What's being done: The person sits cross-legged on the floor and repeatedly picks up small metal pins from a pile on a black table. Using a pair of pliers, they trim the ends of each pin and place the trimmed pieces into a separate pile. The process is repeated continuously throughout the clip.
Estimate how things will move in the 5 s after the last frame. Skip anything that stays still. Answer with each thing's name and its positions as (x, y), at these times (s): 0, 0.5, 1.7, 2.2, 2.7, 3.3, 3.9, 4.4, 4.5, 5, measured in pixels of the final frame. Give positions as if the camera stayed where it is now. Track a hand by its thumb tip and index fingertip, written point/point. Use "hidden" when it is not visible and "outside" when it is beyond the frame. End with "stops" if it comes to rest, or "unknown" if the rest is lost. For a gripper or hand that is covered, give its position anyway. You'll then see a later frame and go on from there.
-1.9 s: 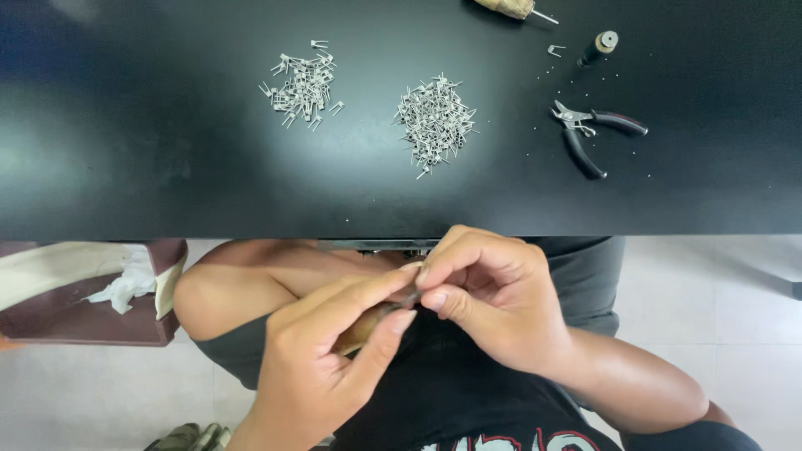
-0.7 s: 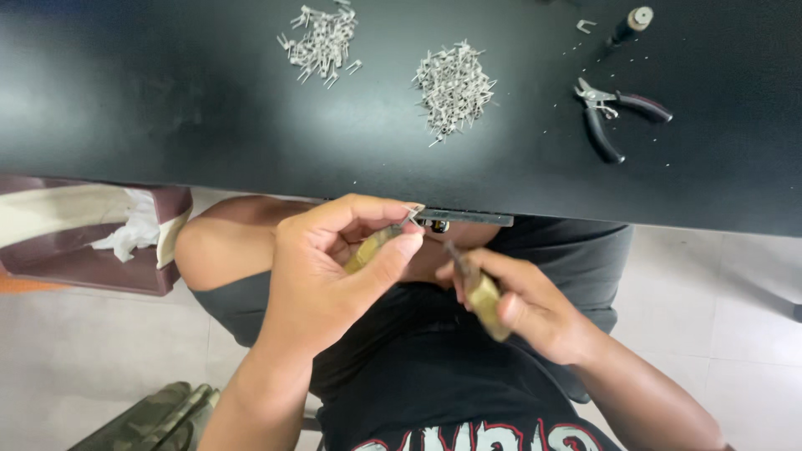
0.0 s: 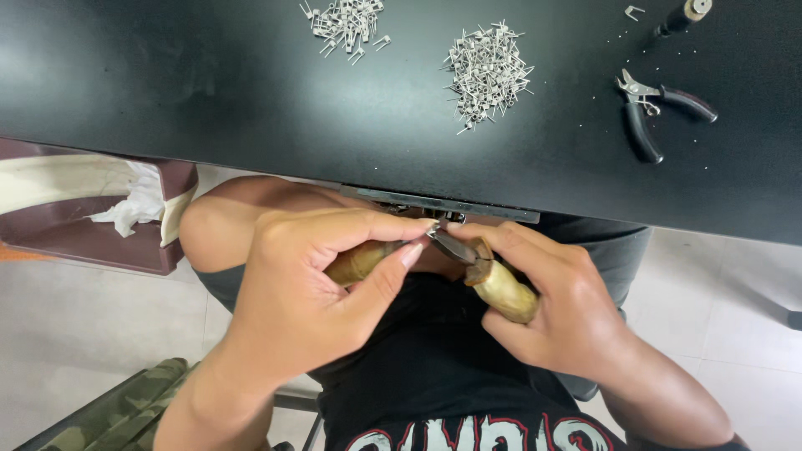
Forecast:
pliers with yellowish wrapped handles: (495, 281) (502, 291) (501, 289) (512, 313) (514, 336) (530, 381) (533, 333) (487, 277) (480, 278) (472, 278)
wooden-handled metal rod tool: (361, 261) (382, 267) (360, 268) hidden hidden (405, 375) (367, 312) (366, 241) (366, 242) (354, 245)
small two-legged metal coil pin: (434, 231) (452, 237) (424, 231) hidden hidden hidden hidden (428, 211) stops
left hand: (416, 244)/(428, 230) (439, 255)/(449, 231) (416, 248)/(416, 227) (375, 289)/(400, 302) (436, 366)/(426, 353) (448, 435)/(444, 409) (434, 341)/(438, 316) (417, 222)/(419, 205) (415, 228)/(422, 208) (420, 226)/(427, 206)
right hand: (507, 302)/(452, 230) (506, 310)/(462, 242) (498, 316)/(447, 259) (503, 308)/(485, 240) (520, 321)/(483, 273) (523, 364)/(484, 328) (551, 302)/(508, 263) (483, 291)/(454, 251) (477, 294)/(441, 234) (466, 298)/(428, 241)

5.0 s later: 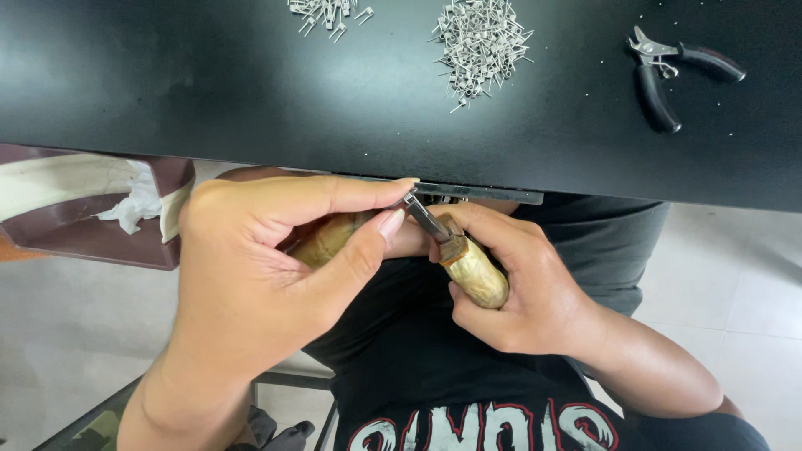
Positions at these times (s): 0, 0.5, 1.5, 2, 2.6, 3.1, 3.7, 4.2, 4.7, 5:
pliers with yellowish wrapped handles: (467, 263) (477, 268) (477, 301) (481, 318) (495, 317) (489, 330) (488, 343) (477, 308) (522, 222) (461, 194)
wooden-handled metal rod tool: (331, 238) (343, 245) (333, 264) (337, 292) (341, 326) (357, 333) (342, 343) (333, 276) (311, 175) (300, 129)
small two-legged metal coil pin: (411, 198) (425, 209) (427, 237) (421, 258) (435, 283) (448, 292) (453, 298) (401, 194) (367, 125) (359, 120)
left hand: (400, 214)/(408, 191) (412, 222)/(424, 199) (417, 226)/(406, 247) (394, 277)/(402, 253) (418, 293)/(417, 287) (411, 296)/(406, 305) (347, 300)/(345, 294) (335, 265)/(329, 250) (349, 107)/(357, 111) (348, 114)/(344, 103)
right hand: (462, 284)/(419, 227) (471, 281)/(433, 224) (465, 324)/(409, 274) (472, 337)/(452, 320) (463, 320)/(452, 264) (478, 336)/(437, 285) (471, 341)/(436, 289) (472, 318)/(445, 245) (483, 183)/(493, 189) (427, 159)/(436, 165)

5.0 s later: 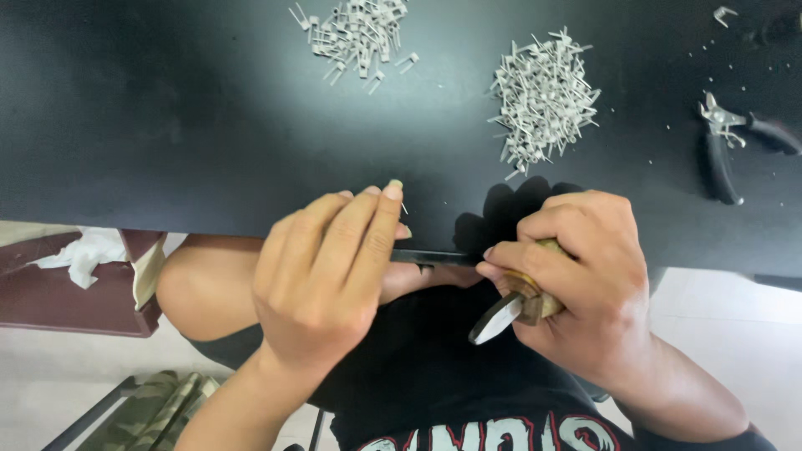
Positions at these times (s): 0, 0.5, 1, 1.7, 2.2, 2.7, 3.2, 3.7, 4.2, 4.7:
pliers with yellowish wrapped handles: (529, 301) (470, 274) (424, 223) (687, 102) (656, 118) (645, 113) (643, 110) (679, 109) outside (679, 397)
wooden-handled metal rod tool: (357, 252) (321, 153) (235, 171) (309, 167) (296, 169) (249, 169) (257, 164) (255, 165) (370, 289) (504, 433)
left hand: (405, 218)/(393, 194) (323, 153)/(320, 122) (271, 137)/(300, 135) (365, 130)/(373, 96) (355, 124)/(350, 104) (314, 131)/(308, 126) (310, 126)/(315, 125) (308, 125)/(313, 124) (345, 224)/(384, 192) (550, 410)/(574, 363)
right hand: (484, 254)/(494, 260) (433, 227)/(436, 228) (394, 184)/(390, 198) (613, 79)/(627, 67) (645, 109)/(604, 91) (622, 119)/(609, 97) (603, 110)/(616, 94) (630, 93)/(651, 89) (697, 180)/(721, 195) (584, 403)/(605, 393)

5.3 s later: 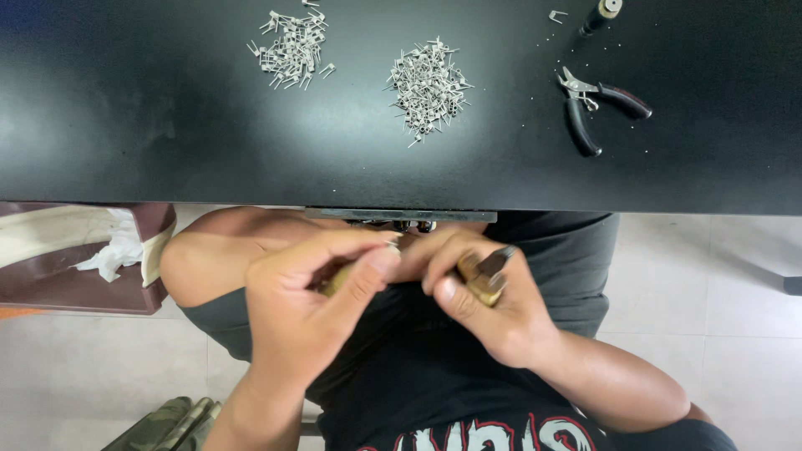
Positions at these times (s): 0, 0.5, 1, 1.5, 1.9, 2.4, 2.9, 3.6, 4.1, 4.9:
pliers with yellowish wrapped handles: (485, 276) (446, 275) (433, 284) (440, 295) (443, 301) (444, 307) (443, 304) (467, 321) (484, 351) (482, 359)
wooden-handled metal rod tool: (338, 278) (334, 246) (322, 263) (333, 270) (330, 271) (326, 282) (323, 292) hidden hidden hidden
small two-legged metal coil pin: (395, 244) (365, 213) (374, 229) (384, 236) (381, 241) (375, 244) (376, 257) hidden hidden (383, 402)
left hand: (391, 258)/(391, 239) (369, 231)/(366, 214) (364, 248)/(371, 228) (371, 255)/(381, 244) (371, 258)/(380, 225) (343, 243)/(366, 230) (362, 264)/(375, 249) (307, 309)/(336, 311) (362, 401)/(363, 383) (379, 404)/(377, 376)
right hand: (438, 286)/(428, 294) (453, 299)/(413, 245) (431, 299)/(397, 245) (444, 319)/(410, 257) (448, 321)/(411, 272) (449, 342)/(400, 302) (448, 332)/(404, 309) (461, 301)/(435, 258) (499, 367)/(448, 295) (497, 353)/(444, 306)

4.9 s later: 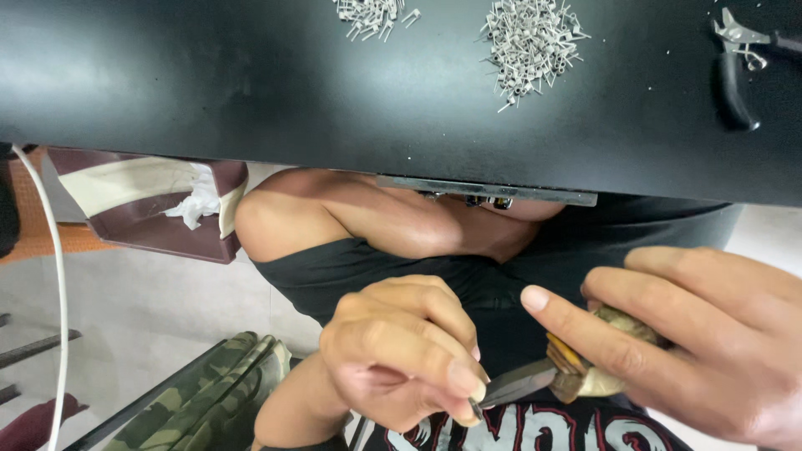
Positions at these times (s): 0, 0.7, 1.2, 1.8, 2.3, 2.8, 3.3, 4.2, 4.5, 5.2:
pliers with yellowish wrapped handles: (584, 368) (586, 385) (592, 337) (537, 254) (524, 264) (519, 275) (512, 289) (553, 325) (570, 335) (541, 336)
wooden-handled metal rod tool: hidden (446, 389) (415, 340) (394, 235) (385, 249) (383, 257) (377, 259) hidden hidden (407, 327)
small two-legged metal coil pin: (477, 408) hidden hidden (461, 193) (463, 213) (464, 224) (461, 228) (471, 276) (499, 338) (493, 293)
left hand: (473, 410)/(470, 378) (478, 439)/(489, 429) (477, 402)/(482, 372) (444, 203)/(451, 194) (449, 224)/(461, 211) (454, 229)/(462, 218) (445, 221)/(439, 241) (449, 309)/(452, 286) (490, 335)/(490, 321) (473, 297)/(466, 301)
right hand: (603, 364)/(539, 301) (596, 372)/(545, 347) (552, 352)/(539, 305) (511, 275)/(484, 220) (509, 287)/(470, 232) (504, 301)/(474, 254) (497, 325)/(454, 275) (513, 353)/(483, 317) (519, 351)/(483, 303) (532, 339)/(485, 280)

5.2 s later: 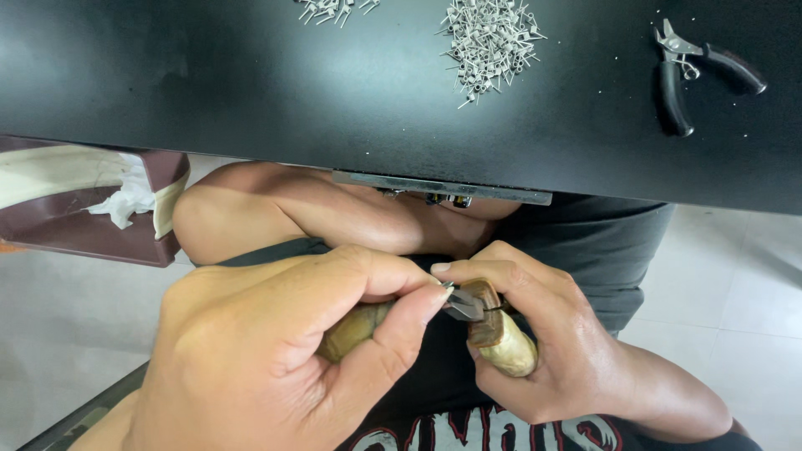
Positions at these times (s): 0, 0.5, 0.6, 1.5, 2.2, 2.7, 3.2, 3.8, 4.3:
pliers with yellowish wrapped handles: (497, 333) (471, 346) (473, 349) (526, 299) (634, 280) stops
wooden-handled metal rod tool: (353, 328) (348, 330) (342, 344) (353, 259) (400, 245) (449, 237) hidden hidden hidden
black-handled wire cutters: (693, 65) (693, 65) (693, 65) (693, 65) (780, 54) (542, 267) (525, 265) (505, 245) (490, 229)
small two-legged metal coil pin: (447, 288) (444, 288) (449, 300) (434, 256) (488, 238) (518, 227) (497, 229) (493, 211) (481, 194)
left hand: (426, 293)/(420, 297) (426, 284)/(422, 299) (395, 281)/(393, 297) (432, 229)/(415, 276) (471, 225)/(465, 217) (499, 226)/(500, 215) (478, 233)/(478, 215) (475, 215)/(470, 207) (462, 197)/(461, 197)
right hand: (487, 335)/(440, 275) (453, 348)/(431, 298) (461, 351)/(431, 298) (545, 324)/(523, 288) (725, 102)/outside (573, 300)/(481, 169) (547, 295)/(464, 154) (512, 263)/(466, 151) (500, 253)/(468, 164)

